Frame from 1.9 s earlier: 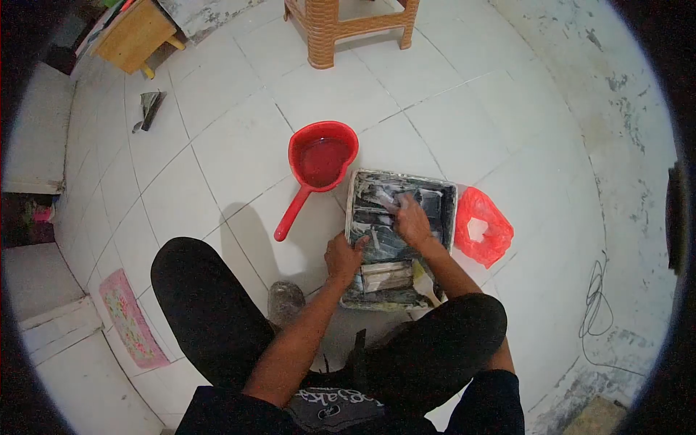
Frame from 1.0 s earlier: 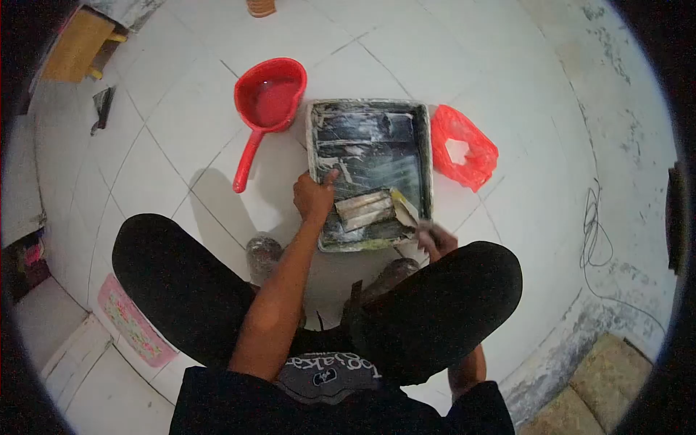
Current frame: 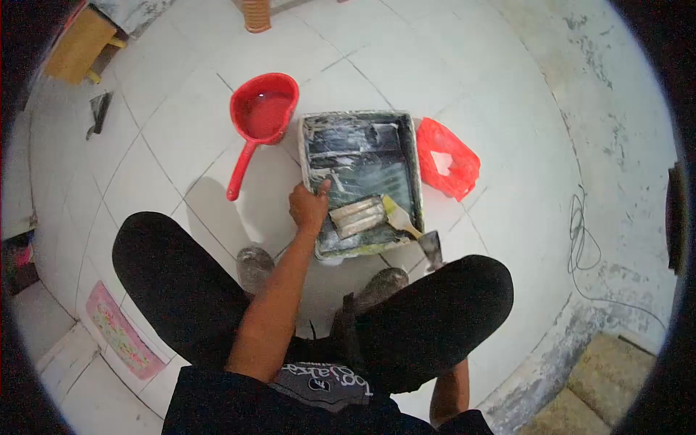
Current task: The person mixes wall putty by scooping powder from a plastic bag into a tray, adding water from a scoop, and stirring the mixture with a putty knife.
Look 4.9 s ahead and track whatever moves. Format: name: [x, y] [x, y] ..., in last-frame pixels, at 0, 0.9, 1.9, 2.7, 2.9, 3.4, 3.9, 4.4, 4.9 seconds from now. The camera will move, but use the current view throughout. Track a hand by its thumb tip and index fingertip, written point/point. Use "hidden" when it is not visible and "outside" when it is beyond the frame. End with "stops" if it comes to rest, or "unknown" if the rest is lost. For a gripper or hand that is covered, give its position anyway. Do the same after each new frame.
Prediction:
metal putty knife: [433, 252] [336, 127] [328, 126] [337, 126] [355, 132] [349, 130] [342, 134] [334, 122] [360, 131]
right hand: [434, 252]/[429, 255] [337, 128]/[341, 128] [333, 134]/[337, 135] [340, 124]/[347, 123] [365, 130]/[377, 137] [346, 130]/[356, 136] [342, 131]/[354, 134] [333, 127]/[345, 129] [358, 129]/[373, 140]

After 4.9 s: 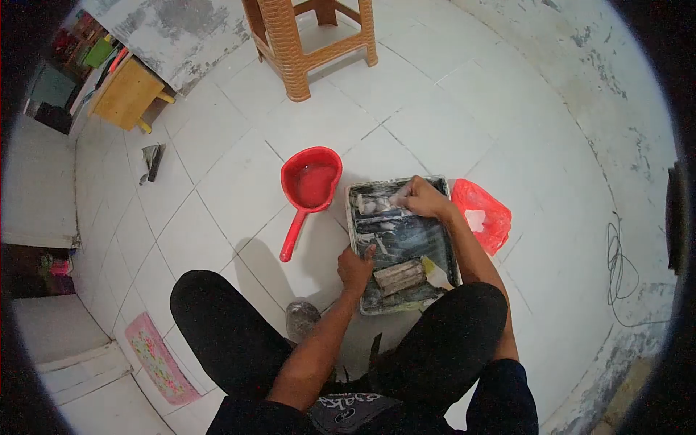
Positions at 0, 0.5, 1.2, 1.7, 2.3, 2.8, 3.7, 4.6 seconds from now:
metal putty knife: [398, 199] [388, 206] [382, 205] [377, 207] [380, 210] [379, 208] [385, 247] [371, 228]
left hand: [377, 247]/[356, 248] [375, 248]/[352, 252] [376, 246]/[354, 253] [376, 246]/[353, 248] [375, 246]/[352, 248] [376, 247]/[353, 251] [379, 259]/[362, 231] [371, 253]/[357, 212]
right hand: [397, 198]/[410, 206] [391, 206]/[396, 200] [390, 205]/[393, 195] [385, 211]/[389, 201] [382, 208]/[391, 203] [381, 212]/[388, 201] [390, 267]/[391, 252] [375, 247]/[379, 238]

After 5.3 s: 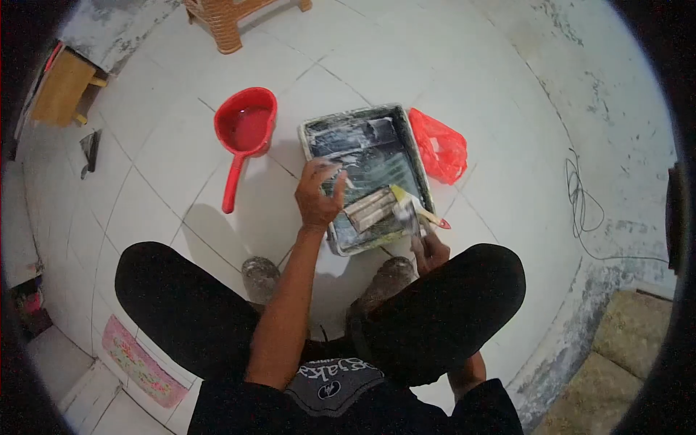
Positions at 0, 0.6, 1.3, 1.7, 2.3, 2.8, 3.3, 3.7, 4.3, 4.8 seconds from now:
metal putty knife: [411, 221] [411, 235] [420, 255] [414, 234] [453, 257] [440, 242] [467, 228] [434, 215] [453, 197] [462, 165]
left hand: [344, 176]/[338, 163] [319, 172]/[315, 171] [319, 171]/[319, 182] [321, 169]/[319, 179] [318, 170]/[316, 182] [319, 168]/[318, 181] [317, 166]/[314, 182] [317, 170]/[313, 179] [322, 167]/[306, 165] [442, 141]/[437, 121]
right hand: [415, 240]/[420, 231] [414, 258]/[413, 242] [423, 272]/[425, 259] [421, 241]/[410, 246] [433, 266]/[439, 267] [421, 249]/[431, 247] [443, 233]/[450, 239] [420, 231]/[429, 226] [452, 212]/[454, 210] [465, 178]/[466, 175]

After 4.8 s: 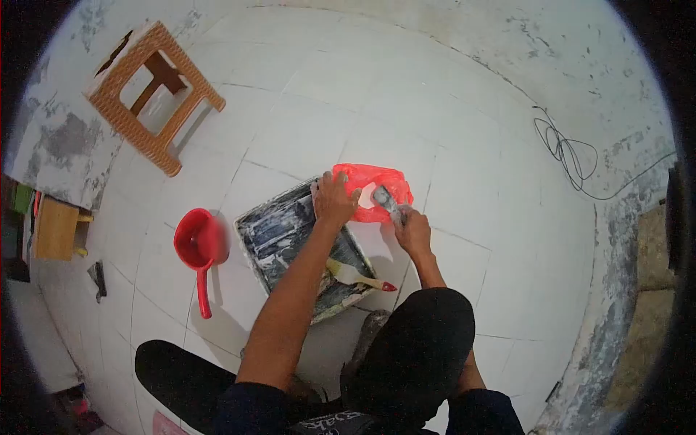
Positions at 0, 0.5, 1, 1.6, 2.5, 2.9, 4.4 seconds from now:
metal putty knife: [389, 204] [393, 205] [386, 215] [384, 212] [381, 214] [378, 209] [346, 205]
left hand: [357, 191]/[344, 174] [346, 201]/[348, 183] [357, 199]/[343, 176] [350, 203]/[357, 189] [348, 214]/[355, 187] [354, 221]/[362, 194] [243, 241]/[237, 228]
right hand: [396, 216]/[399, 211] [400, 217]/[407, 212] [393, 224]/[397, 221] [391, 221]/[395, 219] [388, 220]/[391, 218] [381, 211]/[383, 208] [361, 214]/[364, 204]

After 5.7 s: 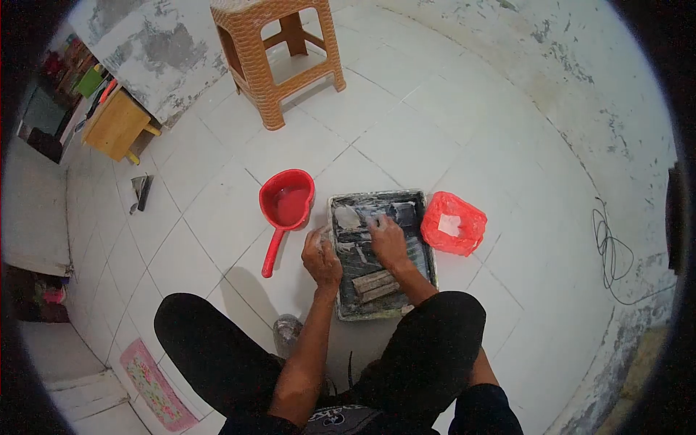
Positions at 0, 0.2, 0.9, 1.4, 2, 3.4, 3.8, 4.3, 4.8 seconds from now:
metal putty knife: [367, 220] [374, 216] [467, 236] [465, 254] [457, 245] [377, 219] [374, 222] [387, 228] [387, 217]
left hand: [324, 240]/[326, 228] [329, 238]/[331, 225] [432, 220]/[429, 207] [441, 228]/[446, 210] [441, 233]/[447, 213] [320, 244]/[317, 231] [325, 246]/[322, 233] [331, 241]/[326, 242] [337, 200]/[325, 193]
right hand: [373, 229]/[371, 219] [383, 229]/[386, 219] [471, 248]/[474, 243] [465, 261]/[469, 256] [459, 250]/[460, 246] [387, 229]/[387, 221] [385, 239]/[379, 225] [387, 245]/[385, 236] [400, 214]/[402, 212]

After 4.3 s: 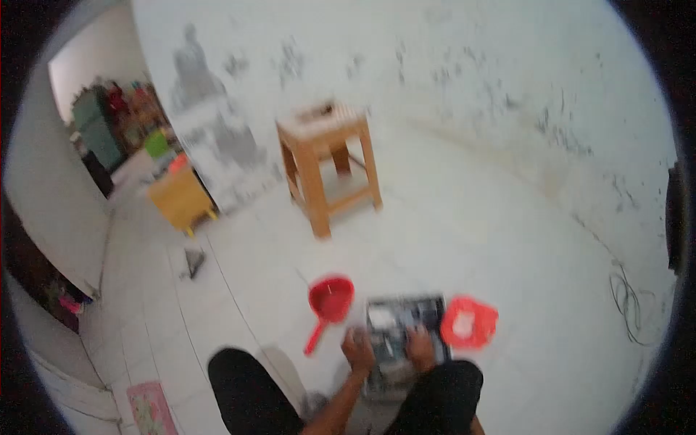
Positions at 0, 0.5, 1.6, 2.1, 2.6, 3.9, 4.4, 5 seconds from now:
metal putty knife: [411, 324] [412, 316] [434, 293] [435, 319] [486, 317] [474, 331] [407, 321] [410, 311]
left hand: [366, 329]/[361, 331] [374, 297]/[365, 292] [299, 289]/[302, 282] [311, 332]/[312, 346] [323, 324]/[325, 335] [322, 323]/[326, 332] [321, 321]/[328, 331] [323, 316]/[325, 329]
right hand: [410, 338]/[410, 331] [422, 312]/[424, 311] [462, 293]/[457, 282] [445, 322]/[456, 316] [494, 323]/[501, 320] [478, 341]/[479, 340] [415, 329]/[418, 324] [419, 317]/[423, 313]

